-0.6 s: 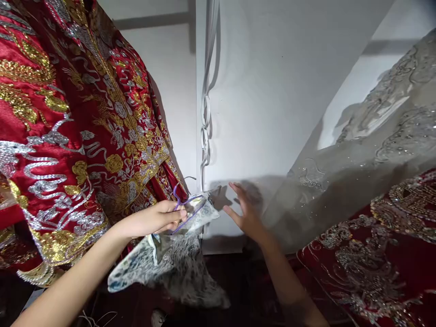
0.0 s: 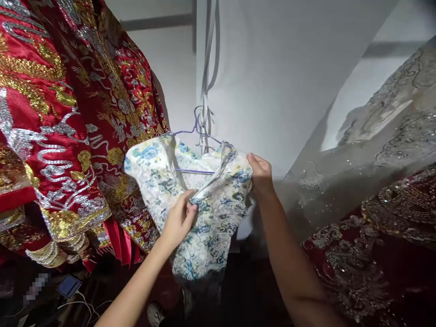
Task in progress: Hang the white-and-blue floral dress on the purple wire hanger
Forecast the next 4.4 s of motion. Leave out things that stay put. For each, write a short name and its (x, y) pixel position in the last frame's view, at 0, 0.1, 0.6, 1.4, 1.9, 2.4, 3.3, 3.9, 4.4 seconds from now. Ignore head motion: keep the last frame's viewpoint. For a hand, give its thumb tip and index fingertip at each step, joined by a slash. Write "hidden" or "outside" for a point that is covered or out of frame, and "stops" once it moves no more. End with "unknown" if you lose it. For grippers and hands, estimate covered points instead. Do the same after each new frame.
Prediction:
white-and-blue floral dress: (201, 213) (204, 217) (213, 217) (204, 211) (206, 210) (199, 210) (206, 237) (195, 249) (194, 217)
purple wire hanger: (198, 141) (202, 141) (200, 156) (200, 156) (200, 156) (200, 156) (200, 156) (200, 156) (203, 163)
left hand: (192, 206)/(194, 194) (200, 211)/(201, 200) (202, 224)/(205, 229) (197, 164)/(184, 157) (201, 175)/(202, 173) (198, 164)/(199, 167) (209, 210)/(211, 211) (171, 228)/(167, 237) (166, 189)/(162, 195)
right hand: (249, 154)/(246, 164) (255, 158)/(251, 168) (241, 214)/(243, 212) (207, 232)/(205, 233) (206, 232)/(209, 236) (203, 173)/(202, 182) (205, 225)/(198, 217) (213, 189)/(211, 191) (226, 185)/(232, 194)

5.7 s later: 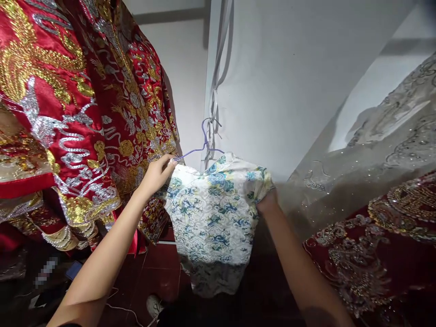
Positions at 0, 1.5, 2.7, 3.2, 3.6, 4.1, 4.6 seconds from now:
white-and-blue floral dress: (211, 218) (205, 215) (205, 198) (216, 204) (197, 193) (207, 220) (212, 245)
left hand: (178, 162)/(179, 160) (179, 202)/(177, 197) (205, 223)/(205, 228) (209, 172)/(214, 167) (153, 166)/(156, 167) (193, 195)/(194, 200) (205, 220)/(208, 207)
right hand: (269, 172)/(245, 173) (224, 175)/(234, 150) (213, 188)/(208, 197) (214, 173)/(210, 181) (208, 205)/(208, 214) (211, 220)/(213, 225) (212, 226)/(213, 232)

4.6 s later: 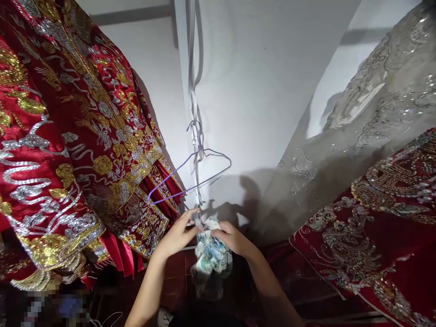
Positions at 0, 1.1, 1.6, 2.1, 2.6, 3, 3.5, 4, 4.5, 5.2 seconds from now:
white-and-blue floral dress: (213, 253) (202, 222) (209, 209) (219, 223) (226, 222) (174, 278) (191, 220) (211, 214) (212, 212) (191, 202)
purple wire hanger: (194, 171) (212, 164) (202, 160) (202, 158) (229, 160) (170, 223) (163, 154) (193, 163) (198, 166) (200, 162)
left hand: (202, 227)/(203, 213) (169, 194)/(169, 193) (170, 166)/(178, 163) (162, 179)/(162, 174) (190, 168)/(196, 164) (190, 223)/(195, 231) (151, 166)/(153, 161) (201, 209)/(200, 195) (206, 220)/(207, 224) (204, 222)/(202, 215)
right hand: (210, 232)/(212, 238) (220, 187)/(231, 195) (258, 183)/(257, 174) unknown

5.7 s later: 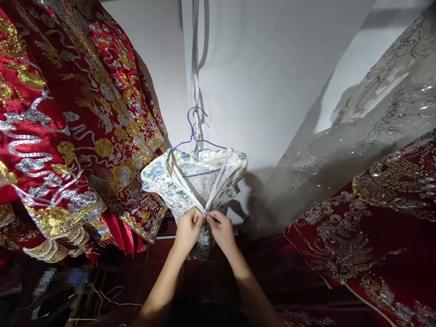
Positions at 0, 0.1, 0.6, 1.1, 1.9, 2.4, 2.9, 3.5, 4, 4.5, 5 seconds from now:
white-and-blue floral dress: (198, 195) (199, 196) (208, 198) (194, 199) (217, 197) (194, 225) (191, 231) (195, 208) (195, 201) (203, 193) (193, 193)
purple wire hanger: (195, 149) (195, 149) (195, 149) (195, 149) (195, 149) (195, 149) (195, 149) (195, 149) (204, 148) (193, 139) (182, 133)
left hand: (206, 215)/(200, 223) (208, 217)/(200, 224) (198, 154)/(197, 162) (197, 162)/(197, 169) (174, 158)/(172, 162) (169, 199)/(174, 202) (192, 214)/(198, 215) (159, 197)/(159, 204) (167, 164)/(172, 154) (155, 156)/(155, 151) (159, 152)/(164, 151)
right hand: (208, 216)/(206, 218) (209, 217)/(207, 219) (212, 217)/(212, 224) (202, 162)/(200, 164) (267, 181)/(265, 180) (211, 205)/(210, 204) (194, 224)/(198, 220) (214, 175)/(215, 178) (226, 179)/(224, 166) (247, 161)/(244, 169) unknown

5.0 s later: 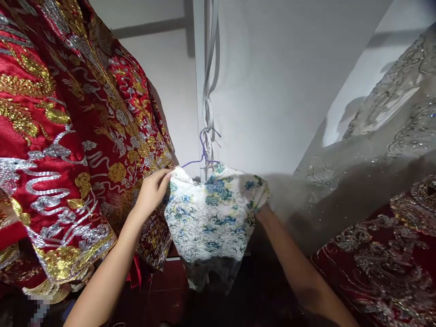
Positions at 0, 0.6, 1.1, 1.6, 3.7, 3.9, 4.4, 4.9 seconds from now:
white-and-blue floral dress: (210, 220) (225, 248) (220, 293) (220, 221) (206, 216) (201, 214) (211, 220) (217, 213)
purple wire hanger: (204, 162) (195, 179) (221, 208) (217, 157) (216, 164) stops
left hand: (173, 176)/(177, 174) (200, 178)/(200, 180) (242, 207)/(236, 201) (189, 213)/(182, 204) (221, 261)/(223, 268) (218, 254)/(219, 262) (213, 181)/(215, 183) (168, 180)/(171, 181)

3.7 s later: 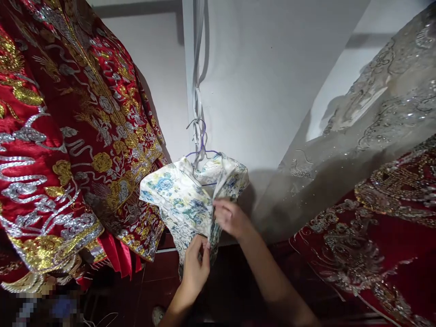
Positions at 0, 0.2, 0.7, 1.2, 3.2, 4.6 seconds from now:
white-and-blue floral dress: (194, 204) (189, 203) (197, 207) (204, 200) (196, 233) (208, 215)
left hand: (207, 246)/(209, 252) (205, 239)/(205, 247) (200, 169)/(202, 171) (154, 168)/(157, 170) (156, 217)/(157, 217) (170, 167)/(171, 159)
right hand: (211, 201)/(219, 208) (211, 165)/(223, 175) (206, 173)/(207, 179) (208, 196)/(209, 200) (224, 190)/(228, 195) unknown

